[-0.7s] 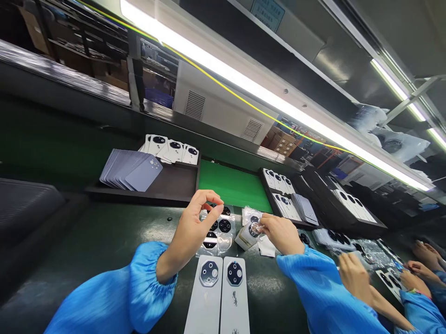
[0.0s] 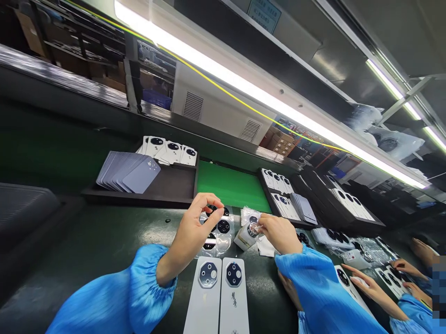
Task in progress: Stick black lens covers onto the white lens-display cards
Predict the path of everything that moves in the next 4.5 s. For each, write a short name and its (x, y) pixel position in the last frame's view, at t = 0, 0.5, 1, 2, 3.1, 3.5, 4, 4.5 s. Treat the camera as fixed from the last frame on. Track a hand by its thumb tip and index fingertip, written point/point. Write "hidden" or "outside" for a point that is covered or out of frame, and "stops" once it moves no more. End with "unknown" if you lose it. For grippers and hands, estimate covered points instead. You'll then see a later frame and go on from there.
small white cleaning wipe: (258, 228) (266, 234) (267, 256) (262, 232) (258, 229) stops
left hand: (221, 208)/(222, 209) (245, 236)/(246, 218) (253, 236)/(253, 228) stops
right hand: (262, 225)/(259, 231) (271, 234)/(266, 236) (271, 253)/(263, 258) (268, 234)/(264, 236) (263, 229)/(260, 234) stops

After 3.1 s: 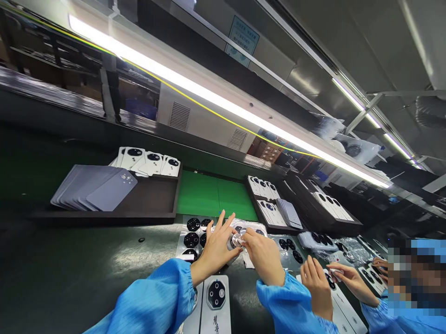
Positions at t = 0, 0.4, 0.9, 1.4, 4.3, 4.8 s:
small white cleaning wipe: (240, 239) (240, 239) (240, 240) (240, 239) (239, 305) (239, 305)
left hand: (235, 247)/(236, 239) (235, 247)/(236, 239) (236, 246)/(236, 240) (235, 246)/(237, 240) outside outside
right hand: (246, 239)/(242, 245) (246, 239)/(242, 244) (246, 239)/(241, 244) (245, 239)/(241, 243) (241, 307)/(234, 308) (239, 306)/(234, 308)

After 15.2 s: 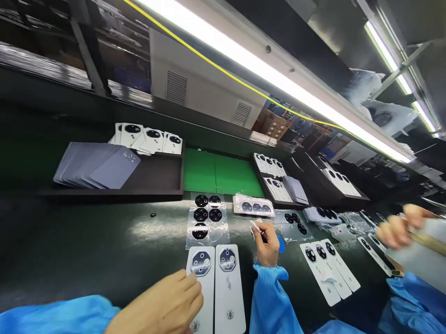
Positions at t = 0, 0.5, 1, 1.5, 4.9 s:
left hand: outside/(198, 305) (217, 318)/(220, 297) (220, 296)/(220, 288) (219, 311)/(220, 297) unknown
right hand: (254, 226)/(251, 225) (250, 225)/(247, 227) (249, 226)/(246, 227) (252, 234)/(249, 234) unknown

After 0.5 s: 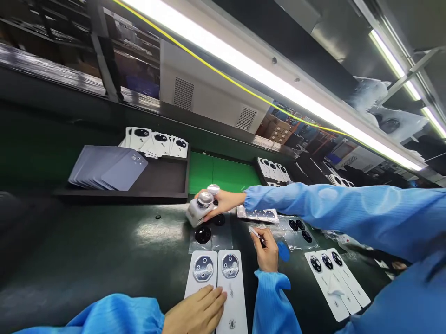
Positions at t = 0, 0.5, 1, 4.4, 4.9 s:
small white cleaning wipe: (254, 232) (254, 232) (257, 240) hidden (283, 247)
left hand: (218, 327)/(222, 305) (222, 304)/(222, 295) (221, 320)/(222, 305) unknown
right hand: (253, 231)/(250, 233) (252, 232)/(249, 232) (255, 240)/(252, 240) unknown

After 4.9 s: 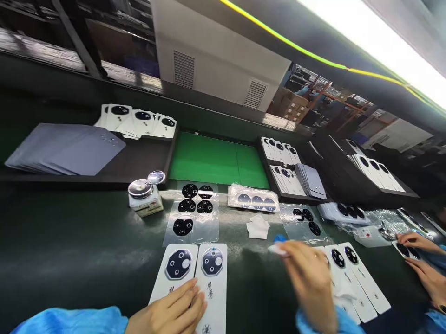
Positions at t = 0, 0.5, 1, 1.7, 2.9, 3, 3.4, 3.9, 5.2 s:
small white cleaning wipe: (277, 250) (213, 271) (213, 268) (213, 267) (217, 263) (215, 263) (207, 260) (207, 259) (177, 267)
left hand: (200, 318)/(209, 300) (188, 325)/(204, 305) (196, 323)/(205, 305) (196, 325)/(205, 304) (196, 325)/(206, 305) (196, 325)/(206, 305) (196, 322)/(206, 304) (196, 323)/(205, 305) (190, 321)/(197, 315)
right hand: (288, 252)/(278, 244) (220, 274)/(212, 265) (222, 279)/(214, 262) (222, 275)/(214, 261) (227, 263)/(220, 257) (224, 262)/(218, 258) (214, 262)/(209, 255) (214, 262)/(208, 254) (182, 266)/(180, 264)

